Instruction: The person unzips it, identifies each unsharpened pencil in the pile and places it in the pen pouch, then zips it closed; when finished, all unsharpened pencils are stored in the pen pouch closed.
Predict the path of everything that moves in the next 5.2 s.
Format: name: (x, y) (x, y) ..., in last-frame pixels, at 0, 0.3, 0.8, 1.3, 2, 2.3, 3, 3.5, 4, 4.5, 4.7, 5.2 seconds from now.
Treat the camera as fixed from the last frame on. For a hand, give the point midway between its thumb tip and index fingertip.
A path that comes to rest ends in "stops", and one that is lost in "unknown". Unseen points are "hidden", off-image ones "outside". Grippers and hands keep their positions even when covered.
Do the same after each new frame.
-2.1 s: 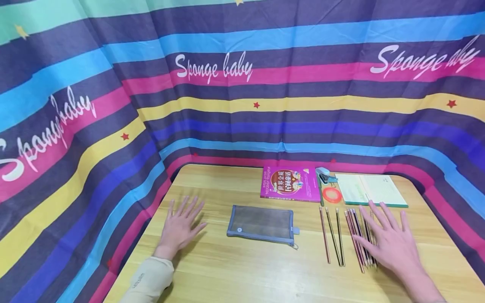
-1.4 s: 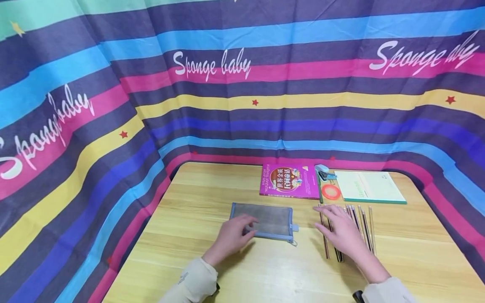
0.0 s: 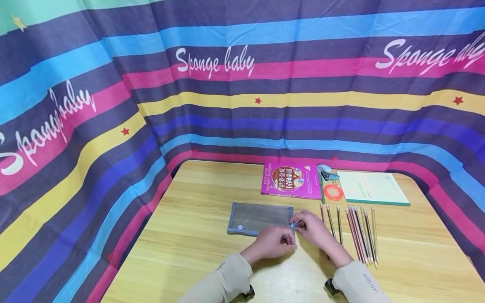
gray mesh pen pouch with blue trim: (261, 220) (260, 220) (261, 220) (265, 214) (262, 215) (262, 217) (257, 215) (257, 216) (266, 217) (272, 216) stops
left hand: (295, 251) (295, 251) (291, 250) (283, 249) (287, 244) (287, 243) (280, 241) (280, 240) (259, 240) (232, 236) stops
right hand: (294, 230) (294, 230) (294, 230) (294, 231) (292, 233) (294, 233) (291, 229) (288, 233) (298, 232) (307, 232) stops

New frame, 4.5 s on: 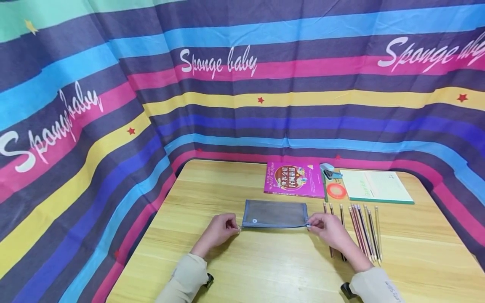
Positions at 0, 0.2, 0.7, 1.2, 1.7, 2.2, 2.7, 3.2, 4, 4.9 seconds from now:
left hand: (236, 234) (237, 233) (237, 233) (240, 234) (260, 226) (261, 222) stops
right hand: (309, 230) (310, 230) (309, 230) (308, 230) (307, 230) (306, 229) (306, 228) (335, 217) (360, 228) (361, 226)

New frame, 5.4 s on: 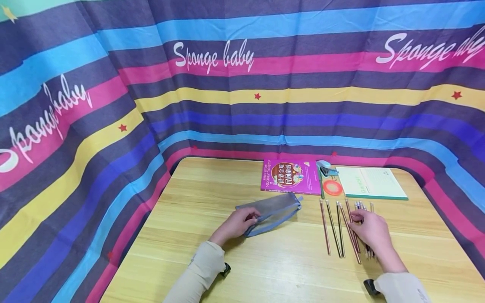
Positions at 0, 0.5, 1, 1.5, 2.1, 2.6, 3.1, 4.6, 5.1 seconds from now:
gray mesh pen pouch with blue trim: (268, 213) (265, 214) (266, 214) (269, 215) (275, 214) (275, 213) (274, 208) (278, 212) (278, 211)
red striped pencil: (354, 226) (351, 226) (351, 220) (329, 212) (295, 207) (287, 209) (283, 208) hidden hidden
left hand: (258, 222) (258, 224) (260, 226) (264, 227) (270, 228) (273, 226) (273, 221) stops
right hand: (353, 222) (351, 221) (351, 213) (331, 206) (298, 202) (289, 205) (284, 206) (282, 210) (299, 207)

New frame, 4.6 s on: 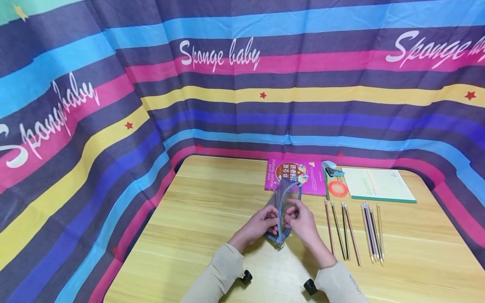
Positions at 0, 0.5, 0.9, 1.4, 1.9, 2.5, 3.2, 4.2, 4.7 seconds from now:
right hand: (286, 210) (304, 207) (338, 209) (352, 223) (351, 226) stops

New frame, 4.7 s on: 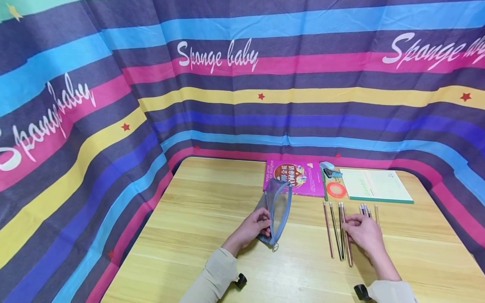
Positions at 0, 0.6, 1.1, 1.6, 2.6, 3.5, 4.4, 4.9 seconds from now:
red striped pencil: (346, 234) (333, 226) (311, 218) (298, 218) (290, 208) (290, 206) (287, 203) (284, 203)
left hand: (271, 224) (271, 223) (271, 224) (272, 225) (276, 224) (278, 218) stops
right hand: (346, 226) (333, 218) (313, 211) (302, 210) (292, 207) (293, 203) (288, 203) (285, 204)

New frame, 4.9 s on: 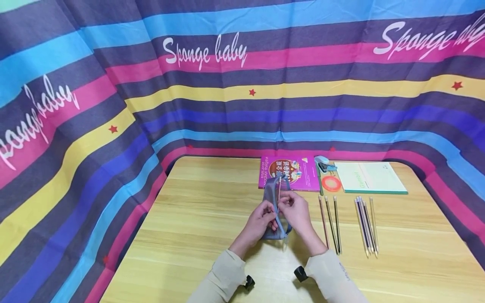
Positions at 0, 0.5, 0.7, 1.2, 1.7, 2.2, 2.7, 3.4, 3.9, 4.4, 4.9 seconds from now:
left hand: (276, 216) (275, 214) (273, 214) (270, 214) (268, 215) stops
right hand: (279, 201) (282, 203) (287, 200) (327, 200) (342, 216) (341, 220) (341, 218) (342, 218) (343, 218) (343, 219) (335, 209)

